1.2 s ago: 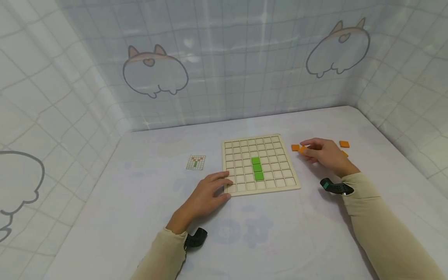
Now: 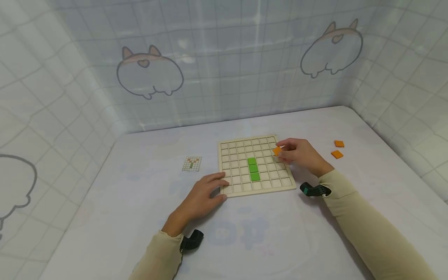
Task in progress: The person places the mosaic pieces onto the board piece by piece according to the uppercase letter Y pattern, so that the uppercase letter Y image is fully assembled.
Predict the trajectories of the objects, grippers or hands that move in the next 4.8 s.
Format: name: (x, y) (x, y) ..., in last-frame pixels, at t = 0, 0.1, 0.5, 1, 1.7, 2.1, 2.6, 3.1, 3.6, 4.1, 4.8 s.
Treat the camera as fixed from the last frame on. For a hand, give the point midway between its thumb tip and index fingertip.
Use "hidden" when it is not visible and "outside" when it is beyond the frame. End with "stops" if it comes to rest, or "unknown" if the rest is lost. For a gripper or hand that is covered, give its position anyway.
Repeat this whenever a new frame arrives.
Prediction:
orange square mosaic tile: (277, 151) (273, 150) (261, 150) (257, 151) (248, 149) (246, 151) (244, 155) stops
right hand: (272, 151) (269, 150) (256, 150) (252, 150) (242, 150) (241, 151) (239, 154) (238, 154) (237, 155) (237, 156) (260, 143)

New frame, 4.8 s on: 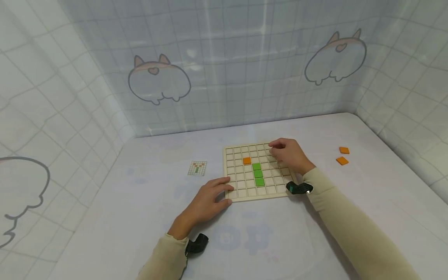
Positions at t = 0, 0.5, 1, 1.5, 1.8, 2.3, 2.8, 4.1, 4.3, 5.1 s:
orange square mosaic tile: (296, 153) (296, 153) (296, 153) (296, 153) (296, 153) (297, 151) (299, 149) (283, 144) (278, 144) (254, 145)
right hand: (265, 148) (294, 142) (296, 146) (293, 150) (292, 152) (294, 153) (294, 148) (278, 143) (273, 142) (247, 145)

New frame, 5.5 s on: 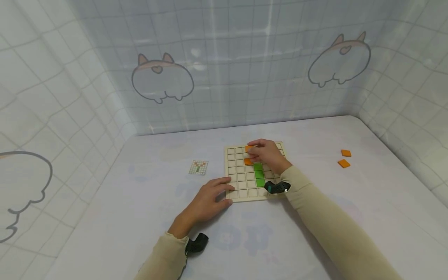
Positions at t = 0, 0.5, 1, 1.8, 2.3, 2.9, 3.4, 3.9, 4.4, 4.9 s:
orange square mosaic tile: (249, 149) (244, 150) (242, 152) (241, 155) stops
right hand: (241, 148) (238, 150) (236, 151) (234, 153) (235, 152) (235, 155) (235, 155) (235, 153) (254, 152) (285, 152)

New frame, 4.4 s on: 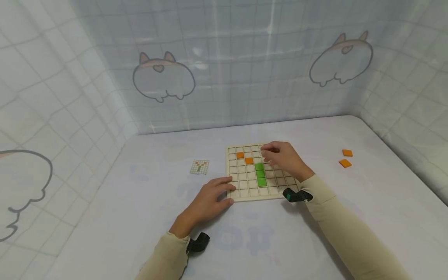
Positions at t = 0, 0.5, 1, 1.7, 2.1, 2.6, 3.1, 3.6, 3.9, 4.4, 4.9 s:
orange square mosaic tile: (345, 163) (345, 163) (345, 163) (345, 163) (344, 162) (344, 160) (337, 153) (322, 156) (312, 156) (300, 157) (284, 152)
right hand: (256, 152) (287, 152) (320, 150) (345, 154) (341, 162) (339, 158) (332, 152) (318, 154) (308, 156) (295, 156) (280, 152)

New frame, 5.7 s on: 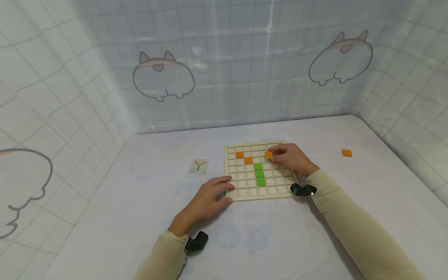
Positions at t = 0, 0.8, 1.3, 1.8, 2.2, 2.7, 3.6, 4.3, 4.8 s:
right hand: (264, 155) (264, 155) (263, 154) (263, 156) (263, 156) (262, 156) (271, 153) (306, 145) (339, 142)

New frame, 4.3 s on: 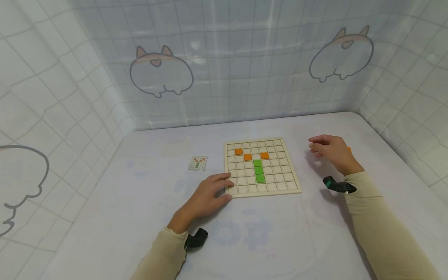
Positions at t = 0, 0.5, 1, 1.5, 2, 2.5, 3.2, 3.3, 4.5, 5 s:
orange square mosaic tile: (349, 149) (349, 149) (349, 149) (345, 148) (348, 146) (336, 145) (318, 143) (316, 143) (293, 147) (280, 144)
right hand: (306, 142) (339, 140) (348, 143) (341, 147) (344, 145) (333, 140) (313, 142) (311, 142) (287, 147) (275, 144)

